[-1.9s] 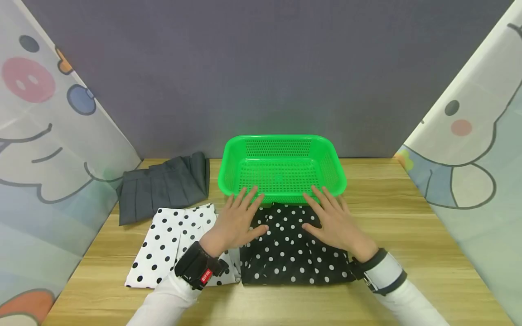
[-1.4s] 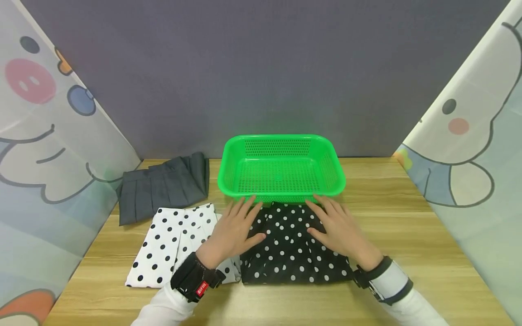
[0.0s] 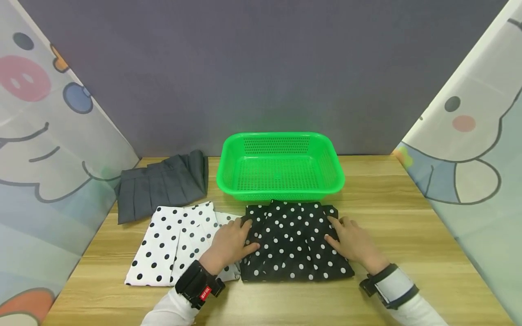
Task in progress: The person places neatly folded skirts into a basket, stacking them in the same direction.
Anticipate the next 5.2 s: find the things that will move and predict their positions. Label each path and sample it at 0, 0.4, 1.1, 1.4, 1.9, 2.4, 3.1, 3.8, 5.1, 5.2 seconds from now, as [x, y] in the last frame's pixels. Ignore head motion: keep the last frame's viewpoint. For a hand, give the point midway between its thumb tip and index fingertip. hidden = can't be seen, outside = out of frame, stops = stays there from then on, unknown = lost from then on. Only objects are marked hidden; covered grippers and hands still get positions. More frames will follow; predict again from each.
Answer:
black skirt with white polka dots: [294, 243] [294, 243] [294, 243] [294, 243] [295, 244] [297, 247] [294, 246] [290, 225] [286, 171] [285, 166]
left hand: [253, 237] [254, 238] [257, 241] [257, 242] [258, 242] [257, 244] [250, 246] [246, 226] [250, 166] [249, 161]
right hand: [331, 231] [330, 231] [329, 229] [328, 231] [329, 232] [335, 232] [336, 229] [333, 208] [325, 154] [324, 150]

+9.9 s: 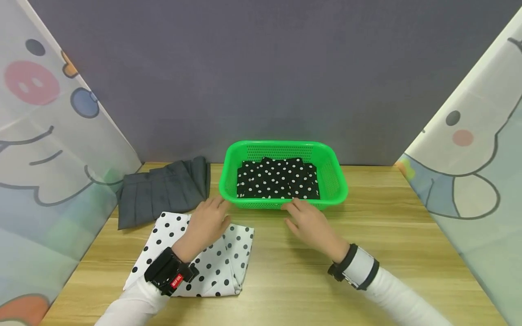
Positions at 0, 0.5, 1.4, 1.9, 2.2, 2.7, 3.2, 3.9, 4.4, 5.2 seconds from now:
white skirt with black polka dots: [204, 259] [204, 259] [200, 255] [208, 259] [216, 261] [231, 264] [248, 263] [269, 259] [279, 258] [284, 258]
left hand: [225, 215] [195, 234] [172, 251] [182, 256] [190, 261] [205, 265] [221, 267] [242, 266] [254, 264] [253, 252]
right hand: [283, 217] [263, 238] [233, 264] [238, 261] [245, 262] [262, 262] [279, 259] [299, 259] [309, 258] [316, 252]

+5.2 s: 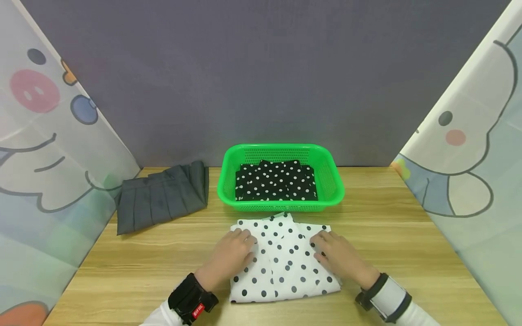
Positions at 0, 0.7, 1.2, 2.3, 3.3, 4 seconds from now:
white skirt with black polka dots: [282, 259] [283, 259] [283, 259] [281, 261] [279, 250] [278, 223]
left hand: [252, 253] [235, 252] [237, 249] [236, 250] [229, 248] [231, 216]
right hand: [314, 253] [322, 247] [321, 245] [318, 251] [325, 243] [322, 217]

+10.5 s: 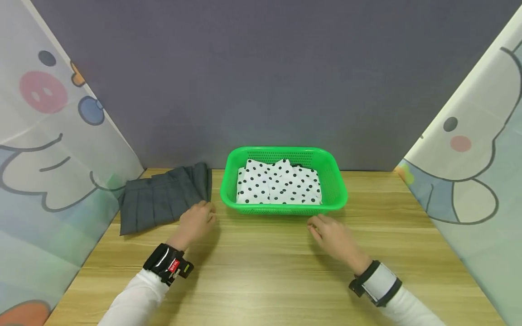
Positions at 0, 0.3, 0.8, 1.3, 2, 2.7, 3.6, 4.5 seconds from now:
dark gray pleated skirt: [166, 199] [166, 199] [166, 196] [167, 199] [171, 208] [174, 223] [181, 245] [198, 260]
left hand: [209, 218] [189, 206] [166, 201] [168, 207] [173, 220] [178, 236] [184, 260] [204, 280]
right hand: [310, 230] [307, 234] [305, 237] [297, 243] [294, 246] [277, 249] [251, 258] [232, 276]

